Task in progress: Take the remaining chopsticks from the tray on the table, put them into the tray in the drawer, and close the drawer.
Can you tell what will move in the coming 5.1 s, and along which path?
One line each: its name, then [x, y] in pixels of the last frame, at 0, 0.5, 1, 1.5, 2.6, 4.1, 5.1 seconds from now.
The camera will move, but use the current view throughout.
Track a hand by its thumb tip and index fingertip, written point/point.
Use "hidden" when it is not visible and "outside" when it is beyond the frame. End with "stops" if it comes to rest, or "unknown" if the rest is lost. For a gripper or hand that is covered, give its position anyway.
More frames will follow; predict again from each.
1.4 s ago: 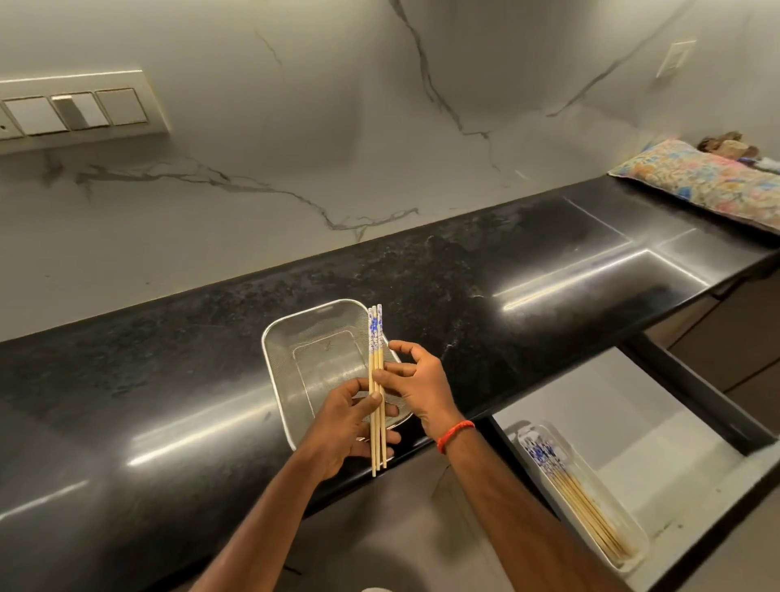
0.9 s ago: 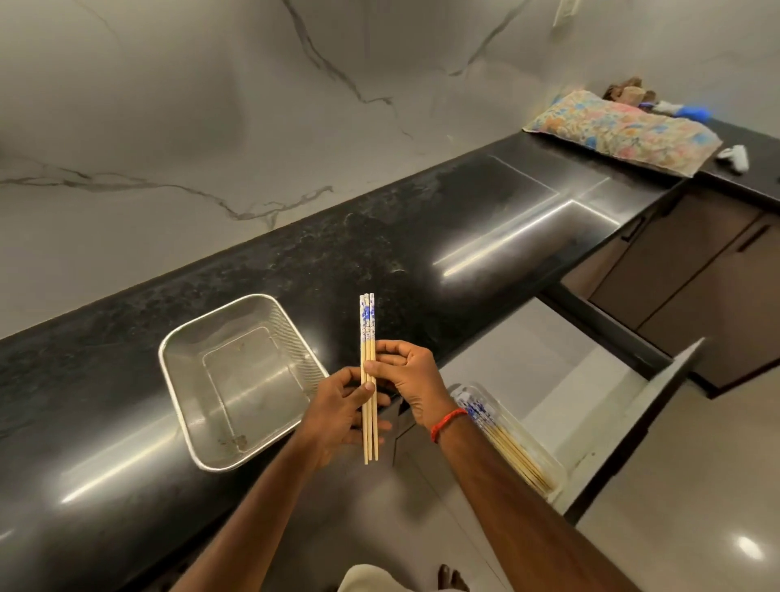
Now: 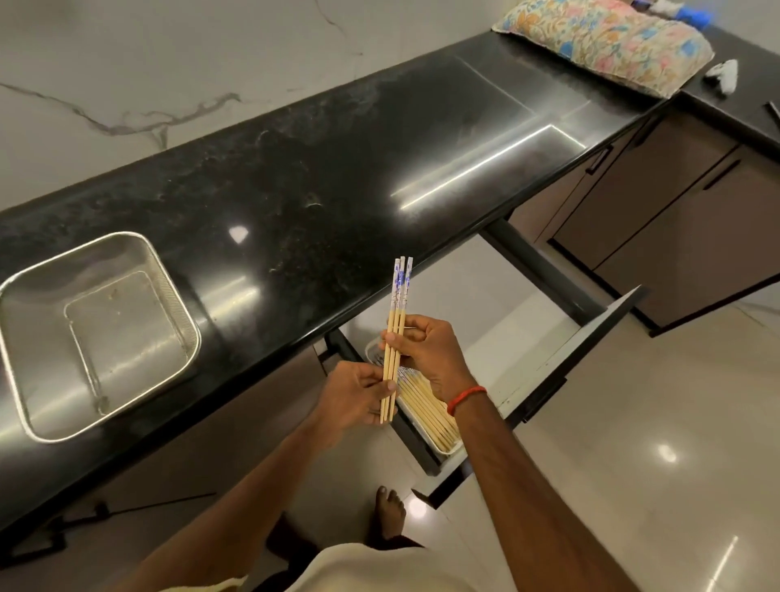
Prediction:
bunch of wooden chopsticks with blue patterned tops: [395, 339] [421, 360] [412, 380] [415, 385] hidden hidden hidden
white-lined drawer with dark front: [485, 338] [485, 338] [485, 338] [485, 338] [485, 338] [485, 338] [472, 322]
left hand: [397, 386]/[398, 382] [391, 381]/[391, 384] [387, 388]/[390, 394] [384, 393]/[386, 400] [391, 406]/[392, 413] [394, 415]/[395, 421] [422, 478]/[412, 452]
right hand: [390, 337]/[389, 326] [414, 368]/[414, 356] [414, 386]/[413, 382] [422, 383]/[420, 382] [424, 383]/[419, 381] [440, 371]/[446, 370] [503, 393]/[529, 364]

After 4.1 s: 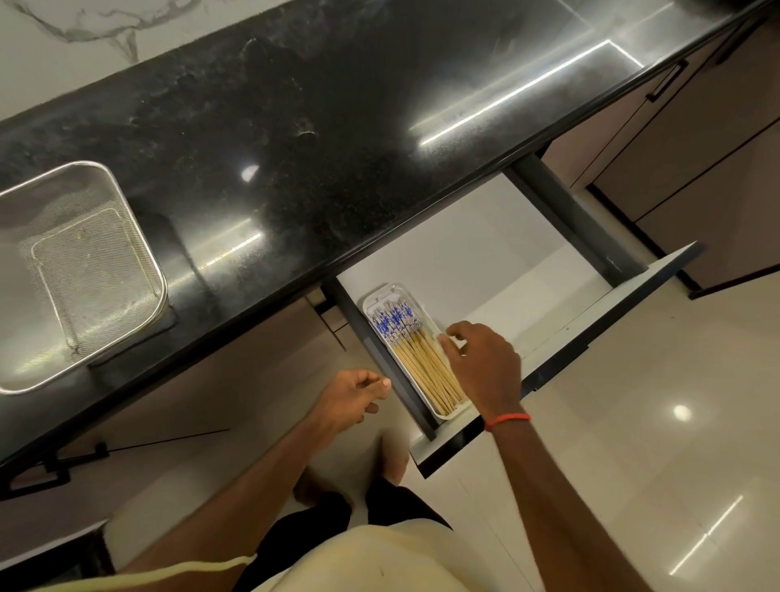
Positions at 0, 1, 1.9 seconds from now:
white-lined drawer with dark front: [494, 294] [486, 278] [449, 244]
left hand: [387, 378]/[388, 384] [412, 447]/[405, 417] [364, 379]/[353, 361]
right hand: [441, 334]/[449, 332] [512, 360]/[546, 330] [460, 295]/[496, 270]

